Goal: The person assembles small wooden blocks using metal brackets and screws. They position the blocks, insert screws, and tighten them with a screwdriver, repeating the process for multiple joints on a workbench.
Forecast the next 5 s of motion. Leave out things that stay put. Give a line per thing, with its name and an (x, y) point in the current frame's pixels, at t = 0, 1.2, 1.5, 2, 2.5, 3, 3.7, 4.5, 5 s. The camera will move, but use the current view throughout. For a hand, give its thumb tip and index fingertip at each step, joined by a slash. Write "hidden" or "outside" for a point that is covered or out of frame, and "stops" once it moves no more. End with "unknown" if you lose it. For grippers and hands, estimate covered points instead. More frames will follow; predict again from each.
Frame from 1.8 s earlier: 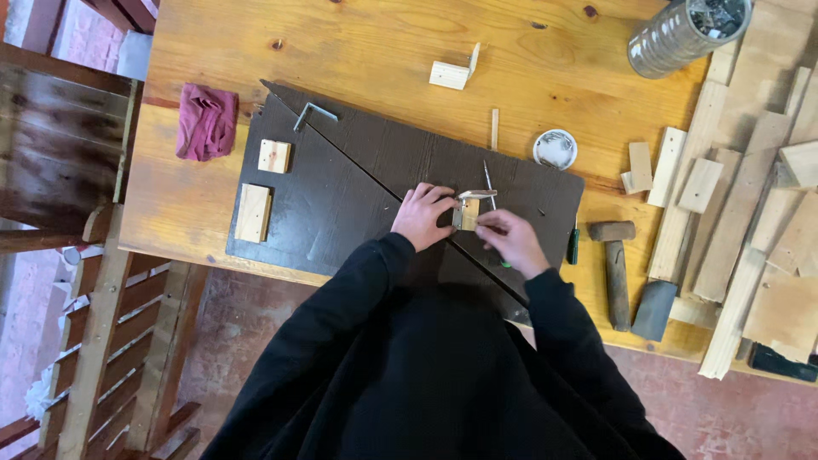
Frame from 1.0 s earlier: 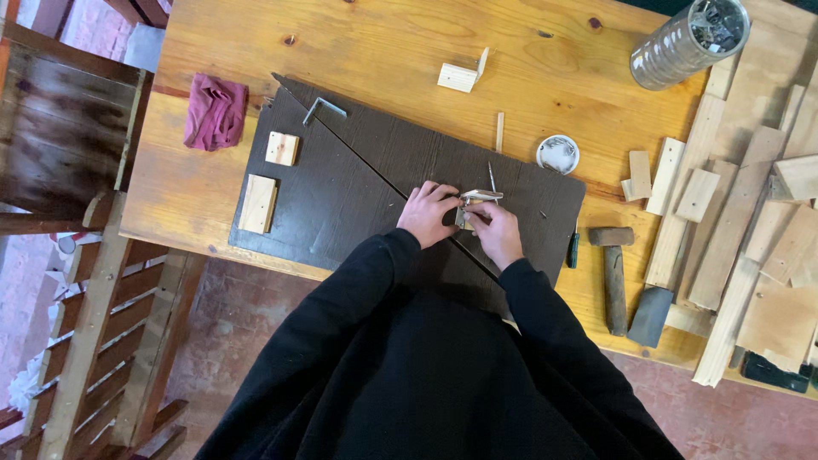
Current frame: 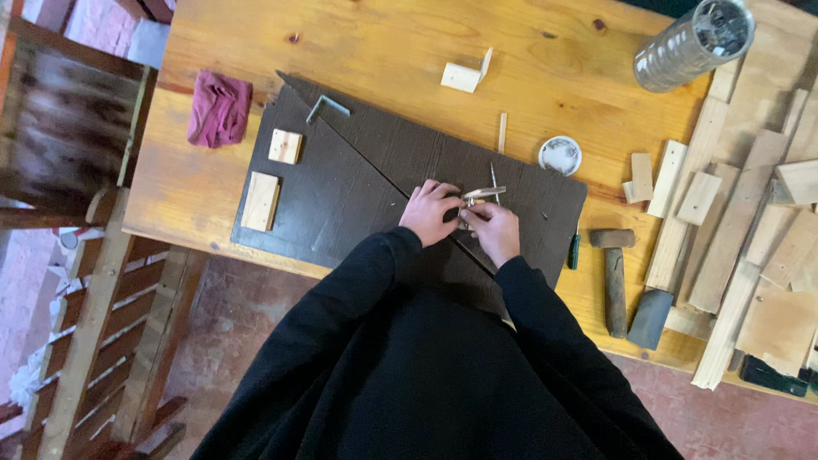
right hand: (460, 214)/(465, 208) (494, 208)/(512, 196) (485, 200)/(487, 192) (488, 197)/(498, 189) (478, 219)/(487, 217) (465, 212)/(468, 208) stops

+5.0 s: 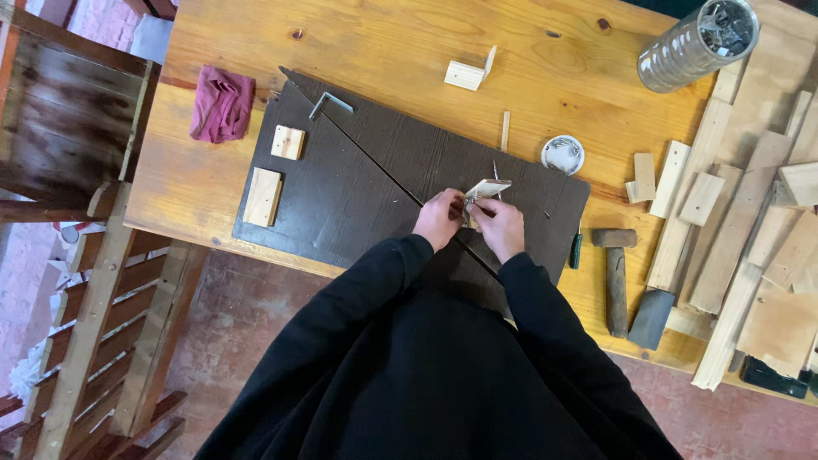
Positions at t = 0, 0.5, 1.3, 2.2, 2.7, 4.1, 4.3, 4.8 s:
long screwdriver with black and green handle: (496, 170) (496, 170) (496, 170) (595, 224) (511, 210) (492, 207) (493, 204) (485, 204)
right hand: (467, 206)/(472, 199) (468, 206)/(473, 198) (470, 205)/(475, 199) (595, 227)/(626, 210) (527, 218)/(542, 195) (502, 214)/(501, 189) (502, 211)/(505, 186) (490, 209)/(493, 182)

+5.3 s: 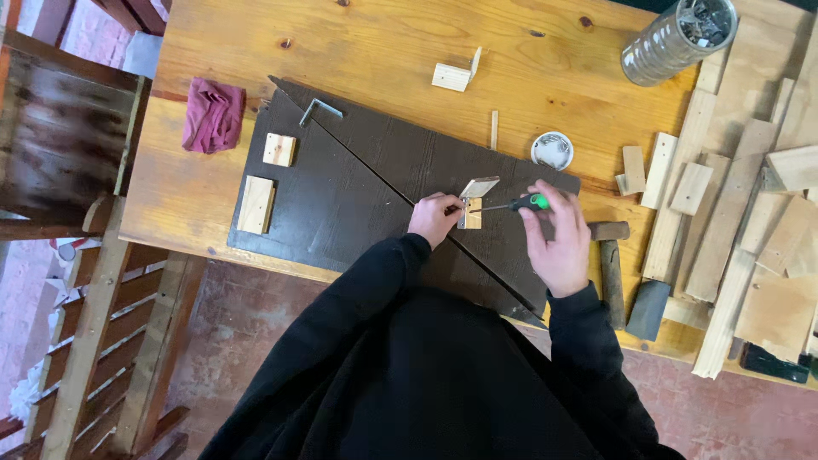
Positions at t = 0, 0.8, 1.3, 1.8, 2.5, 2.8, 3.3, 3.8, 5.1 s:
long screwdriver with black and green handle: (513, 204) (487, 204) (479, 207) (483, 197) (477, 202) stops
right hand: (527, 208)/(540, 181) (501, 208)/(498, 182) (481, 213)/(478, 190) (490, 201)/(489, 167) (487, 207)/(475, 179) (483, 205)/(481, 180) (489, 210)/(488, 180) (482, 200)/(479, 171) (487, 210)/(473, 176)

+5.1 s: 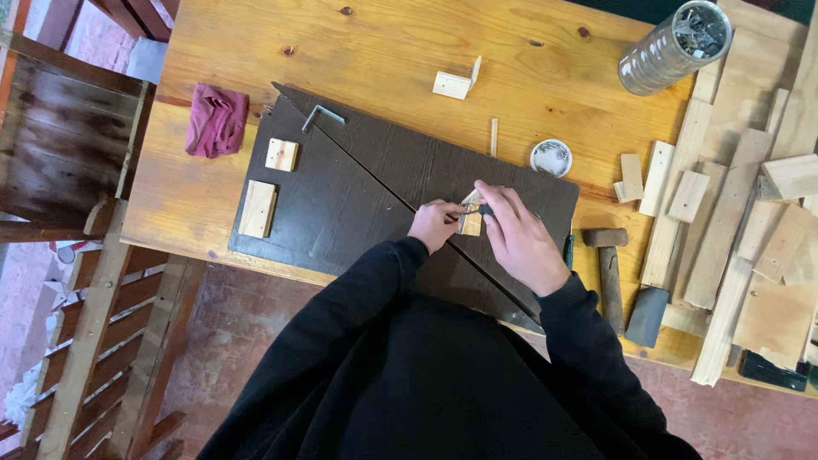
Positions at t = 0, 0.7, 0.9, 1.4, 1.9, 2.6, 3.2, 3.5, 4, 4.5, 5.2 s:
left hand: (457, 224)/(466, 208) (458, 228)/(456, 219) stops
right hand: (489, 217)/(475, 184) (491, 215)/(478, 194) (492, 214)/(477, 195) (488, 210)/(477, 192) (485, 206)/(472, 176) (481, 205)/(478, 180) (487, 206)/(477, 170) (482, 205)/(485, 170) (482, 209)/(479, 174) stops

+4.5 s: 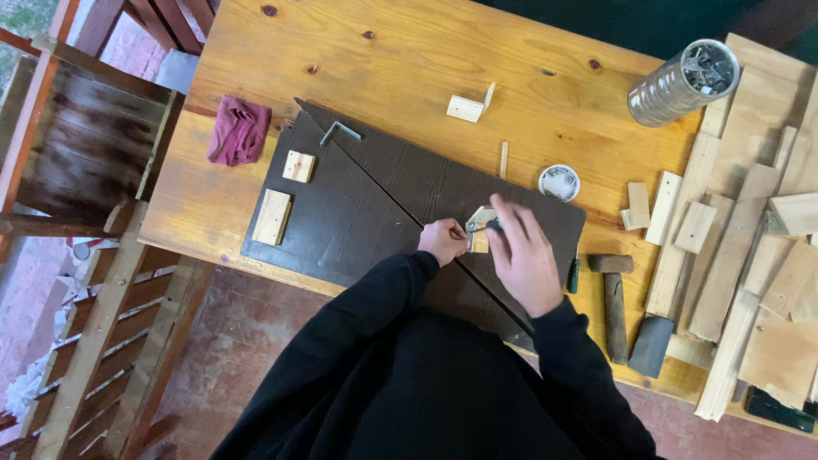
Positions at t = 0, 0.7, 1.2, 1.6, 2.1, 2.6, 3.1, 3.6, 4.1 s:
long screwdriver with black and green handle: (489, 226) (486, 223) (488, 220) (489, 223) (486, 225) (550, 237) (536, 240) stops
right hand: (492, 227)/(490, 195) (493, 229)/(485, 192) (492, 224)/(483, 206) (496, 228)/(486, 200) (477, 230)/(483, 211) (555, 260)/(564, 267) (501, 255)/(503, 245) (483, 251)/(486, 242) (579, 187)/(577, 189)

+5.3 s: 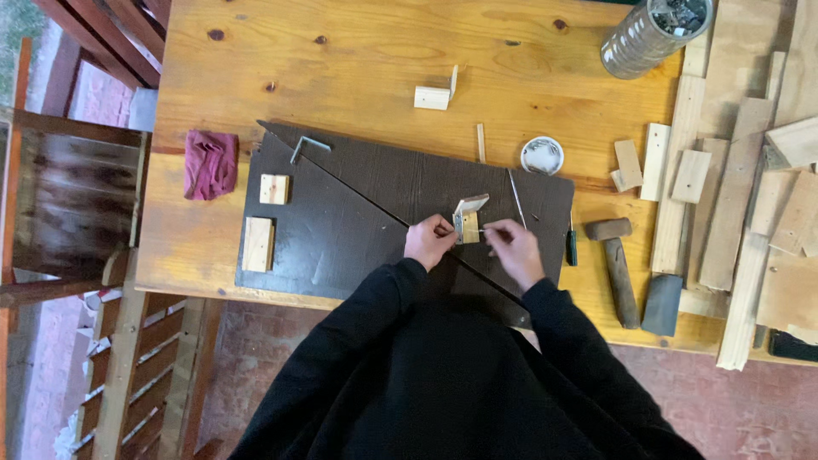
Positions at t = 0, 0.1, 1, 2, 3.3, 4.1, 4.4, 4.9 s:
right hand: (488, 234)/(484, 227) (480, 239)/(481, 236) (462, 242)/(464, 245) (457, 247)/(461, 244) (459, 245)/(466, 244) (463, 245)/(458, 238) stops

